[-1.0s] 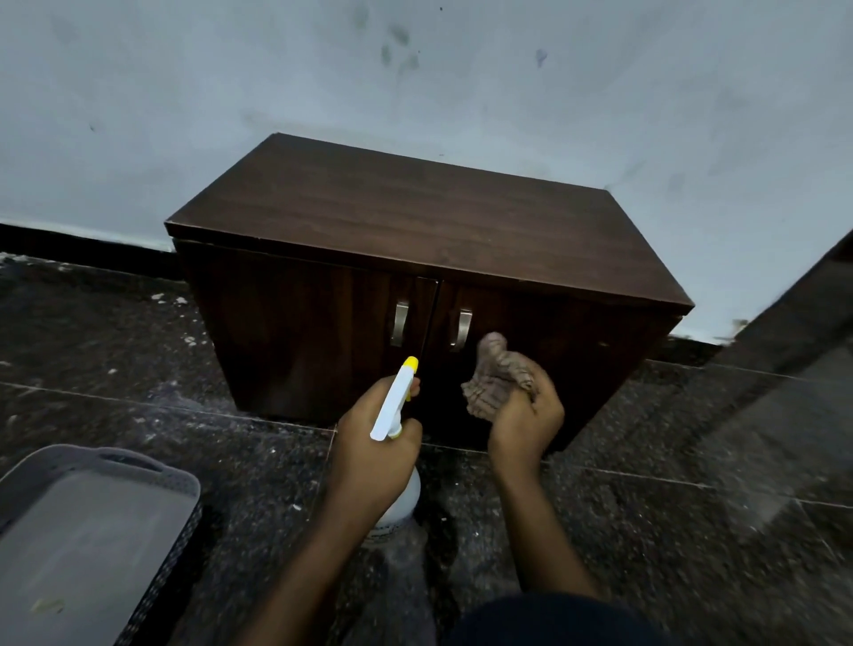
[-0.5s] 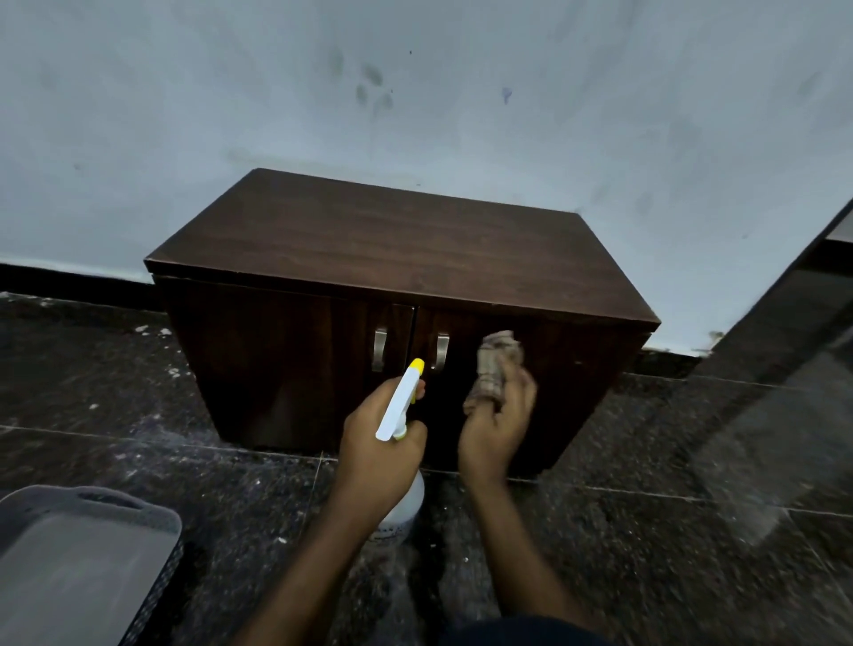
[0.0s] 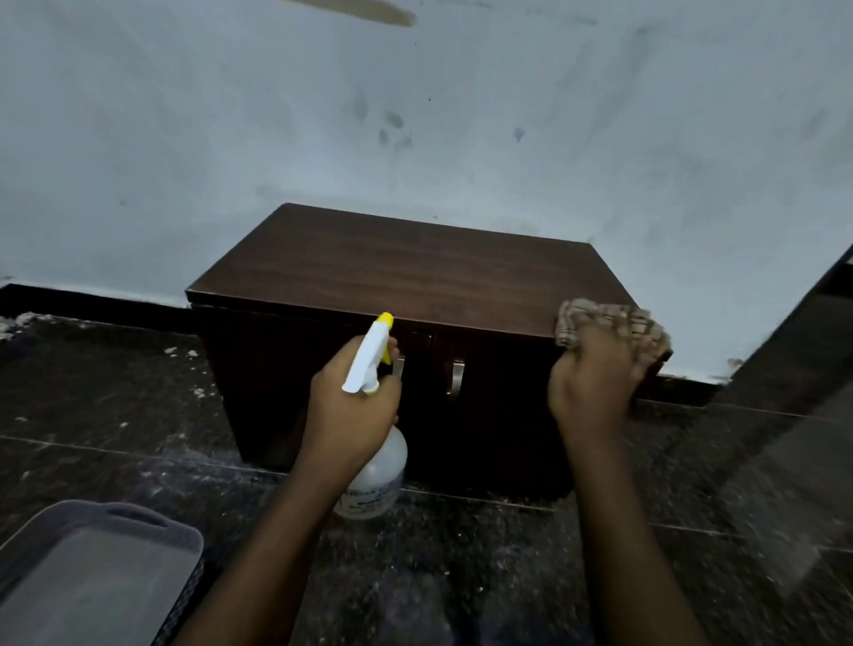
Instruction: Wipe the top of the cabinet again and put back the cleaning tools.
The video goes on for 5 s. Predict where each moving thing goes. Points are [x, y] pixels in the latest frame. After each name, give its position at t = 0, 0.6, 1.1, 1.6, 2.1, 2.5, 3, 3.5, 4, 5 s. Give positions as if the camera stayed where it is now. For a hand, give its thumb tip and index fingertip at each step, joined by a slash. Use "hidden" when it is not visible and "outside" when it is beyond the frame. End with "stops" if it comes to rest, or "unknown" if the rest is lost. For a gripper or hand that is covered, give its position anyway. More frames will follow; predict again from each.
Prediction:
white spray bottle with yellow nozzle: [371, 429] [218, 395] [257, 405] [301, 328] [279, 245] [256, 230] [160, 250] [185, 240] [228, 220] [43, 179]
beige checked cloth: [610, 333] [259, 275] [440, 314] [505, 278] [495, 282] [453, 226] [310, 257] [297, 235] [550, 247] [295, 251]
left hand: [385, 382]/[400, 356] [217, 346]/[222, 326] [264, 357]/[276, 328] [341, 275]/[359, 261] [324, 218]/[350, 206] [295, 188]/[306, 178] [197, 206]/[209, 189] [226, 200]/[236, 188] [254, 188]/[272, 169] [85, 138]/[94, 120]
right hand: [578, 356]/[582, 313] [226, 301]/[222, 274] [432, 347]/[417, 312] [447, 277]/[470, 278] [472, 292]/[469, 275] [396, 228]/[438, 218] [288, 274]/[278, 251] [276, 253]/[273, 237] [515, 254]/[533, 239] [280, 284]/[256, 239]

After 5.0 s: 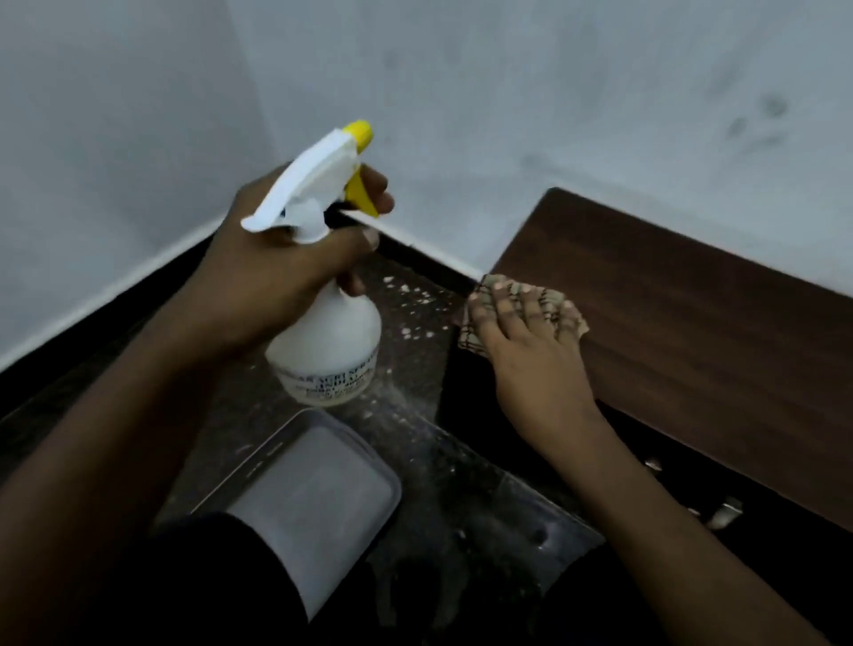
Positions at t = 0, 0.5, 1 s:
white spray bottle with yellow nozzle: [321, 282] [141, 523] [180, 602]
beige checked cloth: [520, 314] [267, 461] [292, 526]
left hand: [362, 232]/[371, 202] [160, 469]/[138, 455] [200, 561]/[142, 577]
right hand: [495, 350]/[480, 290] [259, 442]/[259, 434] [301, 501]/[301, 491]

